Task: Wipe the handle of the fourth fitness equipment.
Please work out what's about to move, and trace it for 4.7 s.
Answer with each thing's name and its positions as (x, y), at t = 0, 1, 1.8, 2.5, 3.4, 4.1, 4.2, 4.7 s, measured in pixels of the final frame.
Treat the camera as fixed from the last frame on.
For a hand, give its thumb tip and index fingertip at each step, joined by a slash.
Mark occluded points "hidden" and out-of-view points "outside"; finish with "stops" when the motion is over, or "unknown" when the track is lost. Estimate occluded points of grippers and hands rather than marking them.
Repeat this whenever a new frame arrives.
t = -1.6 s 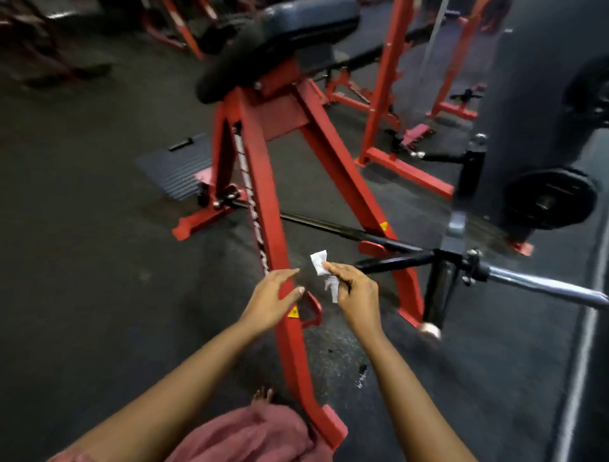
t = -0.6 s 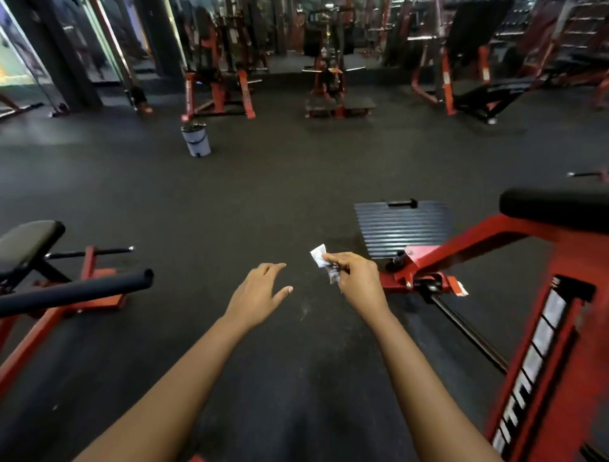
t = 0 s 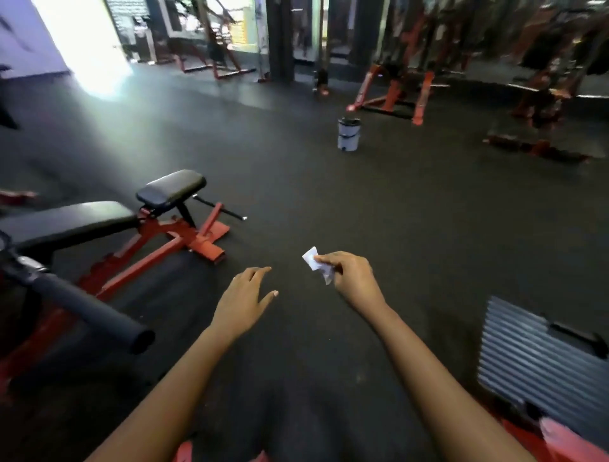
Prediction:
white cleaning wipe: (318, 263) (173, 181) (117, 218) (90, 267) (102, 288) (91, 275) (65, 266) (89, 274)
black straight cable bar: (17, 267) (17, 267) (17, 267) (35, 274) (33, 262) (32, 260) (36, 257) (45, 248)
left hand: (278, 290)/(269, 264) (175, 207)/(144, 203) (128, 286)/(81, 310) (151, 311)/(126, 334) (156, 295)/(134, 314) (156, 291)/(134, 308) (158, 288)/(136, 306) (174, 279)/(147, 282)
right hand: (330, 269)/(317, 260) (184, 178)/(169, 180) (123, 211)/(109, 220) (114, 260)/(89, 271) (132, 270)/(98, 287) (116, 260)/(82, 263) (98, 262)/(64, 260) (96, 271)/(69, 270)

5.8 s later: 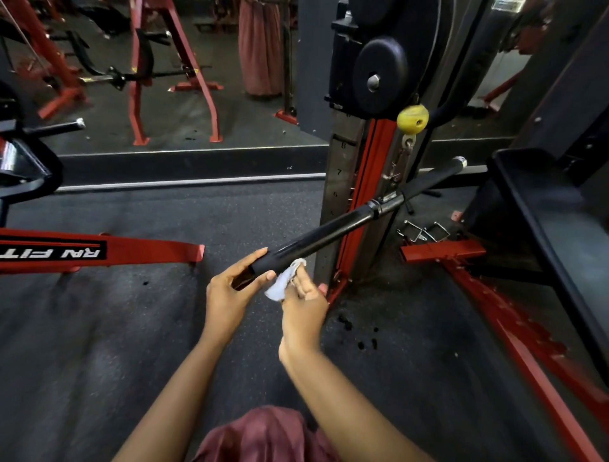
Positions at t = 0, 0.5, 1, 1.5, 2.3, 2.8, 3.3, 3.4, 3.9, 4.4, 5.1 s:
white cleaning wipe: (285, 280) (257, 261) (316, 235) (349, 208) (355, 251) (301, 263) (426, 240) (444, 231) (412, 181) (428, 176) (429, 175)
black straight cable bar: (384, 205) (374, 200) (376, 198) (371, 201) (389, 192) (390, 193) (393, 198) (396, 198) (404, 199) (430, 183) (429, 185)
left hand: (274, 276)/(268, 249) (282, 285)/(267, 267) (295, 287)/(282, 263) (284, 276)/(274, 253) (288, 265)/(280, 244) (286, 265)/(278, 241) (380, 228)/(370, 191) (393, 220)/(380, 184) (400, 206)/(376, 191) (401, 202)/(377, 184) (401, 199)/(409, 178)
right hand: (290, 287)/(299, 262) (275, 261)/(254, 253) (333, 229)/(307, 225) (376, 212)/(347, 201) (357, 263)/(363, 237) (304, 285)/(308, 255) (435, 253)/(443, 229) (453, 244)/(460, 219) (431, 200)/(414, 181) (452, 199)/(437, 175) (449, 202)/(430, 180)

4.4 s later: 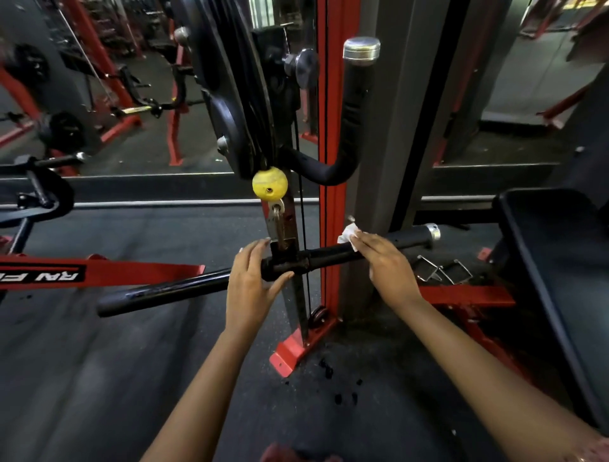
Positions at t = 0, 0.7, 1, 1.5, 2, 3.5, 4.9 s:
white cleaning wipe: (349, 235) (344, 236) (386, 228) (390, 233) (400, 225) (387, 250) (409, 245)
black straight cable bar: (286, 264) (290, 264) (285, 264) (290, 264) (289, 265) (277, 274) (283, 272)
left hand: (291, 272)/(268, 248) (309, 263)/(321, 238) (304, 273)/(322, 241) (314, 270)/(331, 238) (318, 267)/(331, 238) (336, 257)/(333, 232) (361, 252)/(376, 222)
right hand: (381, 266)/(358, 236) (369, 271)/(345, 242) (411, 264)/(392, 233) (423, 267)/(403, 237) (416, 256)/(399, 229) (379, 253)/(392, 244) (416, 240)/(416, 231)

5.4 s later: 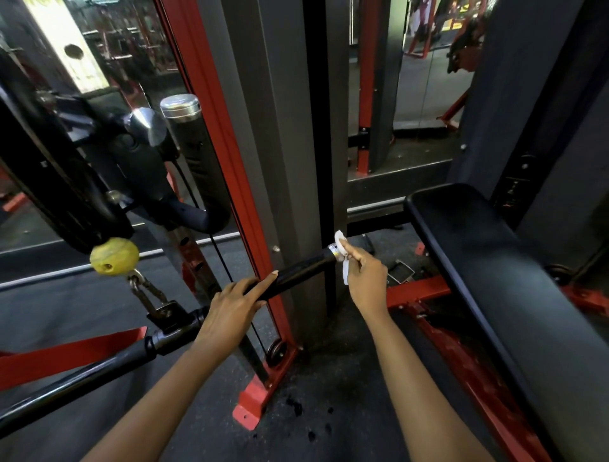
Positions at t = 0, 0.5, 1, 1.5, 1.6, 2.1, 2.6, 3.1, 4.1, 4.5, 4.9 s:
white cleaning wipe: (342, 252) (328, 241) (262, 151) (219, 176) (233, 194) (214, 167) (209, 166) (202, 207) (195, 206) (216, 210) (224, 201)
left hand: (261, 303)/(270, 269) (255, 292)/(251, 254) (170, 179)/(149, 150) (190, 140)/(183, 126) (200, 142)/(188, 124) (213, 143)/(197, 125) (219, 171)/(176, 148) (231, 182)/(181, 167) (227, 185)/(179, 171) (232, 180)/(181, 167) (228, 185)/(183, 164)
right hand: (353, 259)/(343, 241) (335, 247)/(326, 227) (273, 149)/(264, 121) (231, 206)/(221, 174) (243, 217)/(235, 186) (227, 192)/(212, 165) (226, 185)/(208, 157) (213, 210)/(193, 201) (211, 217)/(193, 206) (221, 218)/(210, 209) (238, 217)/(223, 203)

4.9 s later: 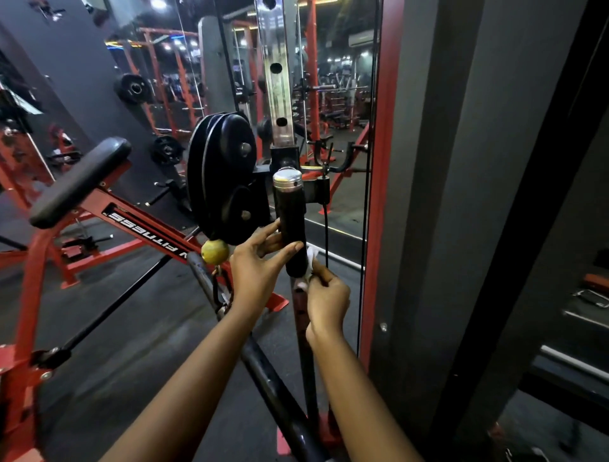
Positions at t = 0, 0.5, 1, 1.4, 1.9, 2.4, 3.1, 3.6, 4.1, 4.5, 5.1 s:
white cleaning wipe: (312, 257) (301, 224) (279, 172) (280, 204) (274, 216) (283, 223) (288, 247) (288, 234) (293, 247) (282, 259) (277, 241)
left hand: (301, 249)/(281, 216) (275, 226)/(286, 215) (286, 234)/(289, 215) (292, 277)/(298, 254) (286, 284)/(291, 252) (249, 360)/(265, 350) (249, 350)/(264, 341) (257, 348)/(266, 332) (260, 348)/(267, 328) (257, 348)/(266, 330) (264, 307)/(271, 276)
right hand: (313, 276)/(311, 258) (305, 226)/(308, 199) (278, 192)/(274, 175) (276, 224)/(278, 216) (265, 228)/(279, 225) (263, 244)/(283, 242) (289, 279)/(298, 286) (281, 260)/(292, 266) (297, 295)/(301, 292) (295, 317)/(284, 315) (274, 243)/(304, 246)

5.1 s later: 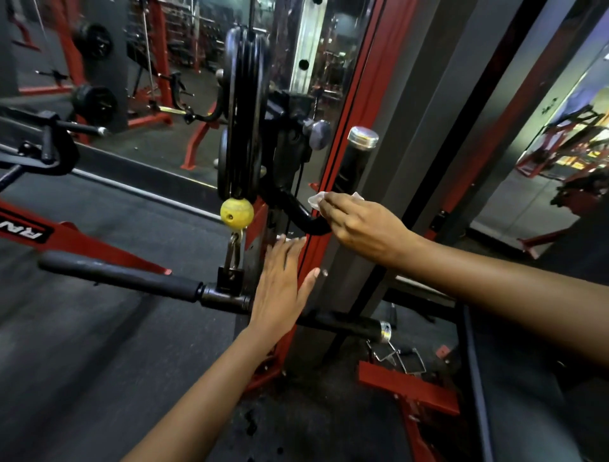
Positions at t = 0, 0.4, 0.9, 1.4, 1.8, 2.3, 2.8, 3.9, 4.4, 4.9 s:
white cleaning wipe: (325, 200) (338, 180) (345, 125) (367, 122) (359, 189) (361, 186) (339, 241) hidden hidden hidden
left hand: (316, 266)/(301, 237) (335, 216)/(319, 185) (361, 179)/(352, 153) (356, 178)/(357, 159) (352, 179)/(353, 152) (346, 186)/(343, 161) (321, 242)/(316, 216) unknown
right hand: (351, 202)/(338, 205) (364, 191)/(339, 184) (376, 145)/(349, 119) (376, 147)/(372, 110) (354, 207)/(366, 175) (354, 199)/(367, 172) (342, 243)/(349, 219) unknown

